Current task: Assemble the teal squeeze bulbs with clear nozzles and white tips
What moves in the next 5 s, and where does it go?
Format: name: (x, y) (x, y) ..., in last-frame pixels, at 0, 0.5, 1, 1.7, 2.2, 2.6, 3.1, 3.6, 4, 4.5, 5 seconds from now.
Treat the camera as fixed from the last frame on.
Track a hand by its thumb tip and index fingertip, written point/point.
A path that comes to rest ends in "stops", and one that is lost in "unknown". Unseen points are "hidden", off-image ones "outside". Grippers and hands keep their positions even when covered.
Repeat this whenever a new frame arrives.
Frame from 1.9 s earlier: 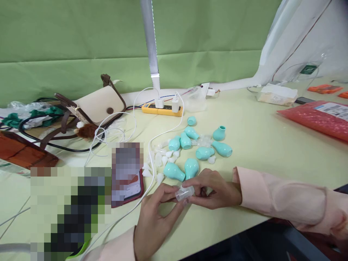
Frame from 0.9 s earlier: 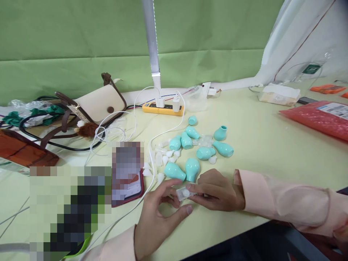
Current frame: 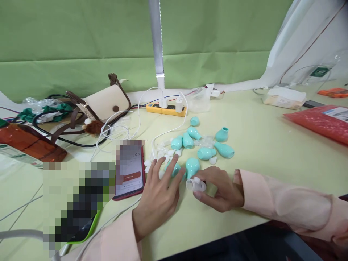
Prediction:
teal squeeze bulb: (173, 169) (173, 182) (171, 195) (172, 195) (173, 196) (174, 198) (176, 201) (158, 188) (154, 185) (152, 179) (162, 197)
teal squeeze bulb: (192, 167) (192, 167) (192, 167) (192, 167) (192, 167) (192, 167) (192, 167) (192, 170) (193, 163) (184, 158) (183, 159)
clear plastic nozzle: (195, 185) (198, 181) (200, 181) (195, 186) (194, 188) (193, 188) (194, 192) (176, 176) (169, 170) (157, 161) (166, 177)
left hand: (173, 185)/(186, 172) (173, 185)/(178, 175) (180, 196)/(179, 183) (185, 196)/(183, 186) (184, 197)/(182, 188) (184, 198)/(182, 189) (186, 201)/(185, 192) (172, 186)/(169, 179) (166, 180)/(163, 174) (154, 171)/(159, 168) (159, 179)/(164, 175)
right hand: (195, 192)/(195, 190) (198, 190)/(196, 180) (198, 189)/(195, 180) (197, 195)/(193, 184) (194, 197)/(191, 187) (192, 198)/(190, 193) (192, 201)/(188, 202) (197, 175)/(188, 166) (191, 168)/(187, 161) (183, 166)/(178, 157) (176, 165)/(173, 159)

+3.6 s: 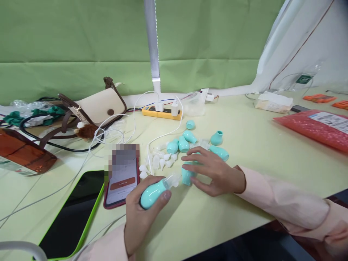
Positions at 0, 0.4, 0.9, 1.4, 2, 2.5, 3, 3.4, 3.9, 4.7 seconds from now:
teal squeeze bulb: (153, 194) (149, 191) (147, 185) (157, 204) (156, 201) (156, 203) (160, 210) (161, 211) (195, 182) (219, 131)
teal squeeze bulb: (188, 174) (189, 167) (180, 162) (179, 164) (188, 160) stops
clear plastic nozzle: (172, 181) (165, 176) (152, 167) (161, 184) (174, 193) (175, 194) (174, 201) (175, 198) (204, 166) (222, 122)
white cone tip: hidden hidden hidden (170, 164) (186, 187) (186, 189) (185, 195) (185, 192) (205, 156) (224, 116)
left hand: (168, 191)/(164, 184) (161, 185)/(158, 179) (149, 176)/(154, 173) (154, 185)/(159, 180) (171, 192)/(171, 195) (170, 198)/(172, 195) (171, 207)/(171, 198) (172, 205)/(173, 195) (175, 208)/(172, 180) (173, 204)/(181, 201)
right hand: (193, 179)/(184, 171) (187, 172)/(183, 165) (179, 170)/(174, 161) (172, 169)/(168, 164) (189, 195)/(178, 186) (189, 196)/(179, 189) (189, 207)/(178, 196) (183, 198)/(176, 193) (205, 148)/(203, 151) (223, 113)/(225, 113)

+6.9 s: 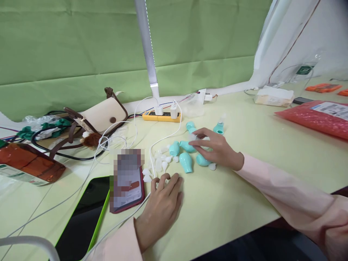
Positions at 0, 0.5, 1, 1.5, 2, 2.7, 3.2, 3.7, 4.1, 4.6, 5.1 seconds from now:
teal squeeze bulb: (186, 162) (186, 162) (186, 162) (186, 162) (186, 162) (186, 162) (186, 162) (185, 170) (178, 178) (172, 180) (169, 197)
clear plastic nozzle: (194, 138) (180, 178) (183, 189) (183, 191) (184, 194) (182, 196) (183, 197) (182, 169) (183, 177) (192, 179) (186, 189)
left hand: (180, 194)/(187, 184) (175, 189)/(180, 187) (180, 195)/(186, 193) (178, 195)/(186, 193) (177, 197)/(186, 196) (180, 204)/(183, 196) (180, 201)/(182, 196) (169, 192)/(185, 178) (169, 190)/(183, 181) (173, 188)/(178, 179) (178, 197)/(178, 188)
right hand: (196, 148)/(189, 148) (182, 187)/(179, 176) (181, 200)/(175, 186) (184, 201)/(177, 189) (184, 196)/(180, 189) (183, 188)/(183, 190) (186, 197)/(175, 185) (185, 170)/(179, 164) (185, 176)/(181, 171) (199, 185)/(190, 176) (192, 195)/(183, 188)

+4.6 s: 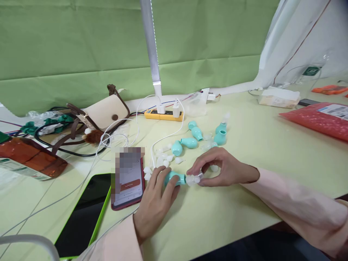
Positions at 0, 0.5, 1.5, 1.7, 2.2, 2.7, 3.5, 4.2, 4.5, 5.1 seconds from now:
teal squeeze bulb: (173, 179) (170, 196) (172, 195) (172, 197) (166, 200) (170, 208) (162, 201) (160, 202) (161, 205) (164, 212)
clear plastic nozzle: (194, 178) (188, 188) (185, 189) (186, 189) (184, 191) (182, 190) (180, 189) (179, 191) (181, 192) (184, 199)
white cone tip: (179, 160) (179, 160) (179, 160) (179, 160) (179, 160) (179, 160) (190, 182) (189, 186) (191, 187) (193, 193)
left hand: (174, 187)/(179, 178) (179, 196)/(179, 187) (183, 196)/(181, 185) (182, 197)/(181, 187) (182, 199)/(179, 191) (175, 193)/(183, 198) (177, 199)/(176, 191) (178, 199)/(178, 190) (179, 200)/(178, 190) (180, 206)/(182, 195)
right hand: (200, 185)/(192, 176) (194, 195)/(184, 187) (185, 199)/(182, 190) (184, 197)/(181, 187) (185, 163)/(185, 156) (185, 160)/(185, 161) (200, 182)/(192, 179) (198, 190)/(189, 185) (198, 195)/(189, 186) (198, 200)/(203, 203)

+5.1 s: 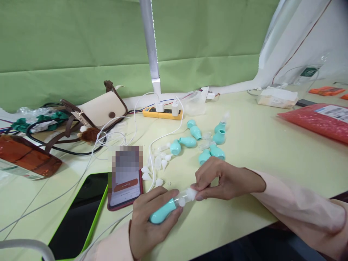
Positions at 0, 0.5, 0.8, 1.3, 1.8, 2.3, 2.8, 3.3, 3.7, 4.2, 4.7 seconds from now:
teal squeeze bulb: (163, 212) (165, 216) (160, 210) (160, 214) (162, 209) (213, 153) (237, 126) stops
clear plastic nozzle: (182, 199) (185, 203) (181, 198) (180, 200) (181, 191) (223, 139) (242, 117) stops
white cone tip: (192, 194) (193, 197) (191, 193) (189, 195) (190, 183) (228, 135) (246, 112) stops
left hand: (179, 207)/(180, 195) (178, 209)/(183, 198) (179, 205)/(180, 195) (177, 207)/(179, 196) (174, 206)/(174, 190) (173, 204)/(178, 186) (173, 205)/(182, 198) (177, 207)/(185, 205) (162, 184)/(169, 170) (157, 173)/(165, 167) (161, 169)/(163, 151)
right hand: (198, 201)/(202, 203) (200, 201)/(196, 200) (199, 201)/(197, 201) (194, 204)/(192, 203) (191, 189)/(186, 188) unknown

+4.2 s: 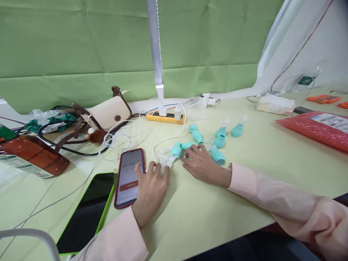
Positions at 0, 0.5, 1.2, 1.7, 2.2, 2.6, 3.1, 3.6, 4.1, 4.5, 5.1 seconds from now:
clear plastic nozzle: (163, 162) (165, 163) (183, 194) (182, 191) (182, 192) (181, 192) stops
small white valve: hidden hidden (190, 185) (187, 189) (186, 190) (186, 189) (185, 189) (185, 190) (184, 190) (183, 191) hidden
left hand: (161, 173)/(168, 168) (166, 169)/(168, 152) (183, 193)/(183, 183) (183, 191)/(182, 180) (184, 193)/(181, 180) (184, 192)/(181, 180) (183, 192)/(180, 180) (183, 193)/(181, 180) (179, 190)/(179, 175) stops
right hand: (185, 162)/(184, 160) (177, 182)/(175, 177) (192, 190)/(192, 190) (192, 194)/(189, 195) (191, 194)/(189, 195) (190, 193)/(189, 193) (191, 193)/(189, 194) (191, 193)/(189, 197) (193, 198)/(186, 197) (196, 199)/(189, 199) (186, 163)/(181, 157)

